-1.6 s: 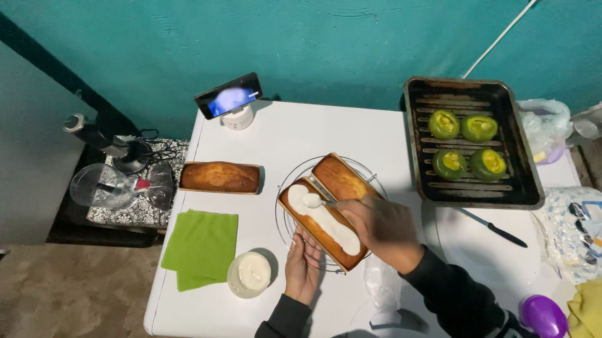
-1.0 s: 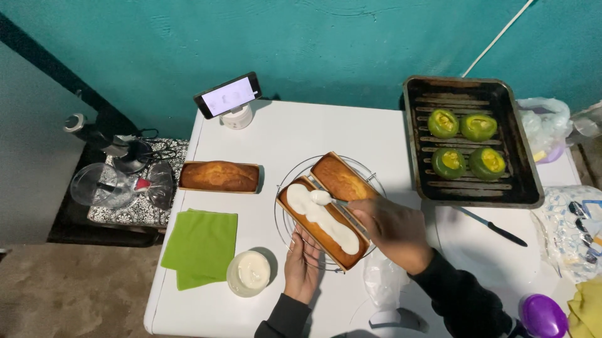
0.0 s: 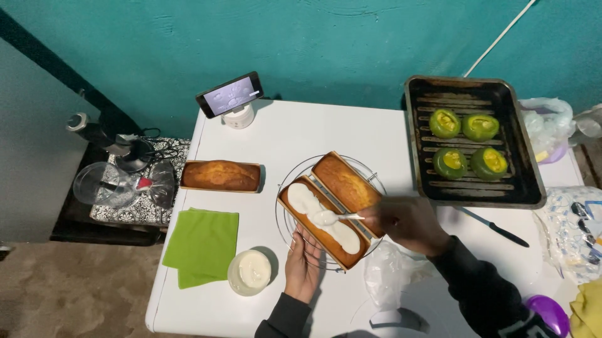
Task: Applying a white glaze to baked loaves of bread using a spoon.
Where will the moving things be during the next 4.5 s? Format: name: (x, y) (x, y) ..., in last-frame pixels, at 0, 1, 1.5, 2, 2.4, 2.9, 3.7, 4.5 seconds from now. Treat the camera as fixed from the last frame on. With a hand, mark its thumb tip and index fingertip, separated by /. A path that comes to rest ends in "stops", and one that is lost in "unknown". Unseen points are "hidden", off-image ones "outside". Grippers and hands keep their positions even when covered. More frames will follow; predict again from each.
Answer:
metal spoon: (346, 217) (354, 234) (358, 239) (362, 231) (358, 226) (367, 246) (373, 242) (376, 262)
right hand: (370, 221)/(363, 215) (374, 238)/(372, 232) (378, 249)/(373, 243) (381, 242)/(377, 237) (379, 233)/(379, 226) (386, 254)/(382, 245) (388, 254)/(384, 248) (394, 272)/(391, 265)

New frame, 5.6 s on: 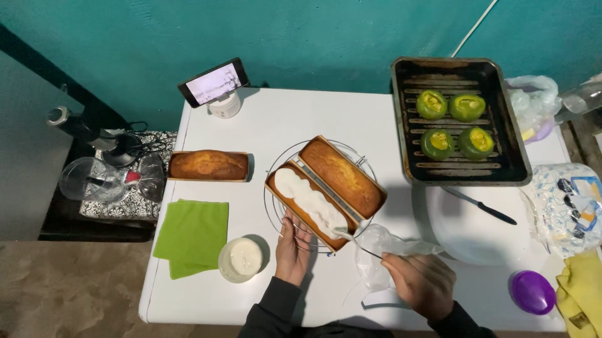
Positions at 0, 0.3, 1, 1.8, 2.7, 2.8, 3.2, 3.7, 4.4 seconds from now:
metal spoon: (365, 249) (365, 248) (368, 242) (351, 204) (360, 214) (361, 215) (339, 188) (349, 199) (351, 206)
right hand: (386, 263)/(387, 256) (387, 261)/(385, 253) (393, 245)/(391, 240) (375, 202)/(373, 195) (378, 210)/(376, 204) (379, 209)/(376, 202) (358, 185)/(357, 181) (367, 196)/(369, 190) (369, 203)/(372, 201)

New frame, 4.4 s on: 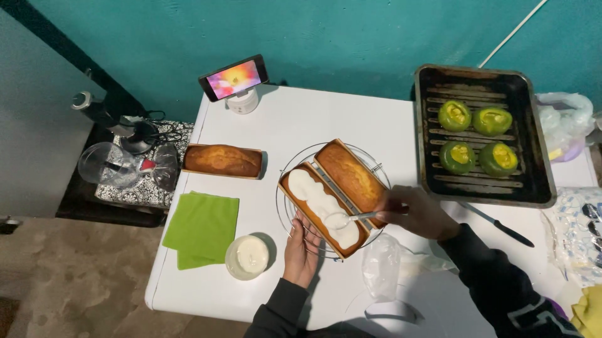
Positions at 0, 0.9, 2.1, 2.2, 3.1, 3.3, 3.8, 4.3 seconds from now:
metal spoon: (360, 217) (324, 175) (314, 168) (315, 175) (310, 166) (319, 173) (316, 166) (343, 194)
right hand: (379, 215)/(382, 214) (338, 170)/(342, 164) (326, 162)/(335, 161) (327, 168)/(337, 165) (320, 159)/(329, 159) (332, 166)/(342, 164) (330, 159)/(338, 157) (358, 186)/(361, 183)

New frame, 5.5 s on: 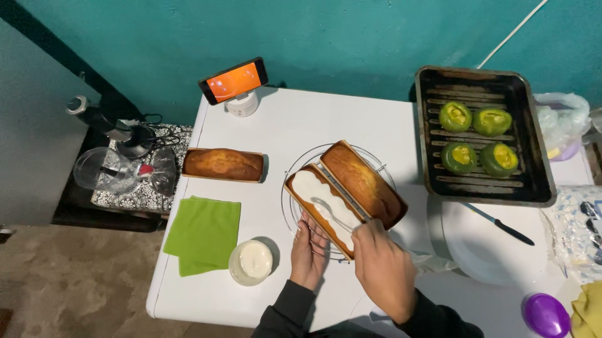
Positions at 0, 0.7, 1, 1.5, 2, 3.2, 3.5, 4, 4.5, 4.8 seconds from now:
metal spoon: (339, 221) (337, 222) (332, 224) (336, 219) (338, 216) (350, 216) (349, 219) (344, 228) stops
right hand: (355, 241)/(360, 237) (351, 240)/(358, 238) (349, 242)/(356, 240) (351, 237)/(359, 236) (362, 231)/(353, 217) (376, 233)/(363, 220) (374, 236)/(362, 222) (372, 253)/(358, 235) (372, 258)/(358, 241) (372, 258)/(357, 242)

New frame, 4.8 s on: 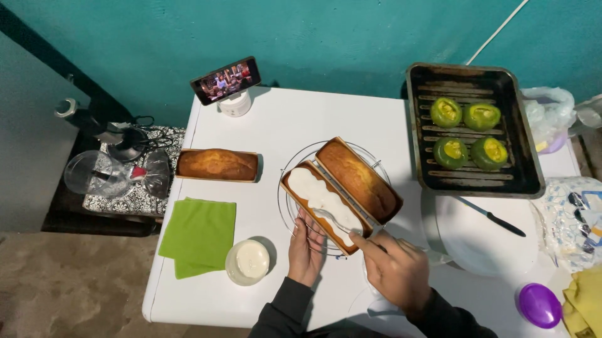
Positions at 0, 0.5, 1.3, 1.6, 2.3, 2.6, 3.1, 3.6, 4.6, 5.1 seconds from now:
metal spoon: (340, 226) (349, 218) (358, 214) (351, 200) (335, 178) (345, 181) (323, 161) (357, 192) (364, 199) (353, 192)
right hand: (369, 252)/(355, 236) (371, 239)/(362, 225) (381, 220)/(374, 211) (371, 204)/(367, 198) (353, 176)/(345, 173) (359, 180)/(353, 174) (334, 161)/(329, 155) (371, 187)/(364, 184) (381, 199)/(370, 196) (369, 192)/(361, 189)

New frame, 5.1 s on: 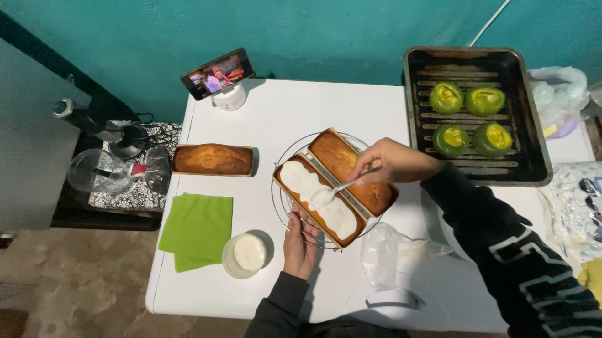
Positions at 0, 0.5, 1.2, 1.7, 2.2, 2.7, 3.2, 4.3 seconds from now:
metal spoon: (343, 186) (318, 163) (359, 207) (365, 213) (361, 206) (362, 199) (370, 213) (319, 159)
right hand: (360, 185)/(352, 182) (332, 165)/(326, 159) (381, 206)/(373, 202) (384, 218)/(379, 211) (381, 211)/(374, 205) (382, 200)/(374, 195) (392, 209)/(383, 206) (336, 155)/(329, 155)

